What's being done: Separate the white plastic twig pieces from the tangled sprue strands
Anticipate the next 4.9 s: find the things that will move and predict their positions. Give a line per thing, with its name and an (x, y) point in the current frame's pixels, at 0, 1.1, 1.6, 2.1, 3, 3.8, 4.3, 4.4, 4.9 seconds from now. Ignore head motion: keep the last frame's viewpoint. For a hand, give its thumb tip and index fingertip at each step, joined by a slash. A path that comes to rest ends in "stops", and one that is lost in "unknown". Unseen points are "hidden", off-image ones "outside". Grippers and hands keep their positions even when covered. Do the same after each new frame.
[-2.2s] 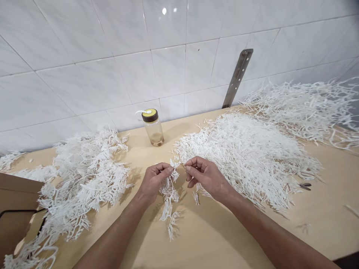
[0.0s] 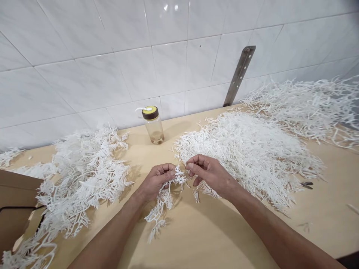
white plastic twig sprue strand: (165, 199) (166, 201) (167, 200) (166, 201) (169, 199) (171, 198) (173, 190) (174, 188) (171, 190)
left hand: (178, 172)/(176, 178) (185, 175)/(181, 181) (183, 174)/(178, 182) (182, 172)/(178, 178) (183, 170)/(178, 180) (181, 167)/(177, 173) (185, 160)/(181, 166) stops
right hand: (188, 166)/(186, 167) (184, 171)/(184, 175) (187, 171)/(186, 176) (196, 158)/(195, 158) (186, 169)/(182, 172) (189, 158)/(189, 159) (187, 161)/(182, 164) stops

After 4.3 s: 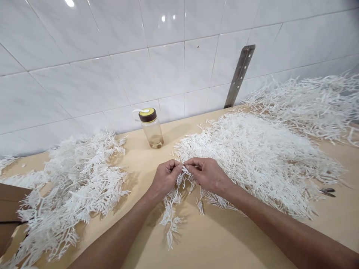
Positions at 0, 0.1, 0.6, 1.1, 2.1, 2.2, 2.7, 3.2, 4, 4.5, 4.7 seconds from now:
white plastic twig sprue strand: (173, 200) (174, 199) (171, 201) (173, 196) (174, 201) (175, 202) (170, 209) (176, 200) (176, 201) (172, 204) (170, 205)
right hand: (188, 167)/(183, 170) (188, 167)/(183, 169) (188, 168)/(185, 171) (198, 156)/(197, 158) (189, 168)/(187, 172) (189, 168)/(188, 172) (198, 160)/(198, 165) (191, 168)/(188, 170) (190, 172)/(191, 177) (194, 173)/(194, 178) (194, 173)/(194, 178)

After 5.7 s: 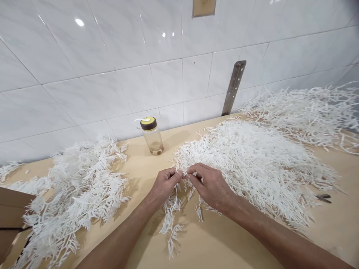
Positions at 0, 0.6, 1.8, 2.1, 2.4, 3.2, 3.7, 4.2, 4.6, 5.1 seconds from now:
white plastic twig sprue strand: (173, 207) (173, 208) (170, 210) (169, 209) (168, 211) (166, 215) (169, 219) (175, 203) (175, 205) (177, 207)
left hand: (186, 171)/(180, 182) (186, 172)/(184, 182) (188, 174)/(186, 184) (187, 175)/(184, 184) (188, 176)/(183, 185) (186, 179)/(182, 188) (187, 178)/(182, 189) (180, 167)/(180, 174) (180, 168)/(183, 172) (184, 172)/(184, 174)
right hand: (191, 174)/(188, 177) (190, 176)/(188, 179) (190, 176)/(188, 179) (195, 175)/(193, 181) (192, 177)/(192, 184) (196, 184)/(195, 188) (198, 175)/(200, 180) (205, 161)/(206, 164) (191, 173)/(187, 174) (188, 178)/(187, 176)

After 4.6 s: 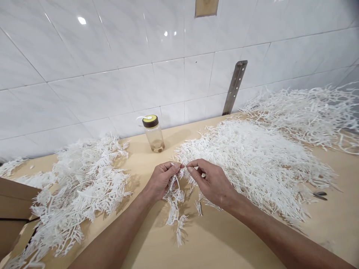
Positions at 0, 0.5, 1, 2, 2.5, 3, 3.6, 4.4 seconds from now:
white plastic twig sprue strand: (176, 199) (177, 202) (178, 201) (172, 203) (175, 203) (175, 204) (173, 206) (177, 204)
left hand: (181, 164)/(183, 169) (185, 168)/(185, 170) (187, 168)/(185, 169) (189, 172)/(186, 175) (190, 172)/(186, 172) (189, 172)/(187, 177) (188, 173)/(182, 180) (186, 171)/(184, 176)
right hand: (191, 169)/(188, 170) (189, 174)/(188, 172) (191, 170)/(188, 171) (191, 169)/(189, 172) (191, 171)/(189, 171) (193, 173)/(190, 175) (194, 173)/(192, 177) (198, 164)/(196, 164)

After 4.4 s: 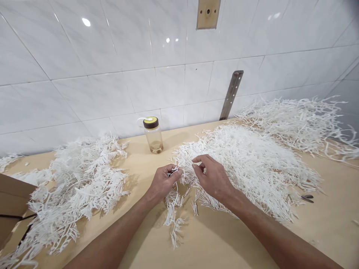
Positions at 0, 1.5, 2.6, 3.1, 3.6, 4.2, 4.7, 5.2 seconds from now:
right hand: (195, 165)/(193, 165) (192, 165)/(193, 169) (189, 171)/(189, 175) (191, 170)/(193, 175) (188, 172)/(190, 177) (191, 174)/(190, 179) (196, 163)/(199, 167) (193, 165)/(195, 167)

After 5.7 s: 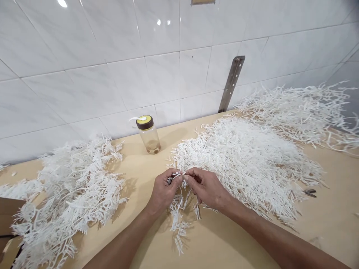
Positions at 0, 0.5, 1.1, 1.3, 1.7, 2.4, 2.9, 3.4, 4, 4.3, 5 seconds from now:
white plastic twig sprue strand: (178, 208) (178, 206) (176, 207) (175, 207) (175, 208) (172, 207) (167, 210) (167, 213) (173, 204) (171, 205) (173, 211)
left hand: (184, 176)/(183, 177) (182, 176)/(183, 175) (183, 175)/(180, 183) (183, 175)/(179, 183) (185, 176)/(179, 184) (187, 180)/(179, 186) (186, 181)/(179, 188) (188, 184)/(181, 190) (181, 174)/(177, 181) (182, 175)/(176, 183) (179, 174)/(174, 183)
right hand: (186, 176)/(185, 181) (185, 177)/(185, 181) (186, 177)/(185, 179) (186, 176)/(185, 179) (187, 176)/(185, 178) (187, 177)/(185, 181) (188, 181)/(186, 186) (190, 174)/(187, 179) (184, 177)/(183, 180) (185, 176)/(183, 179) (185, 184)/(185, 187)

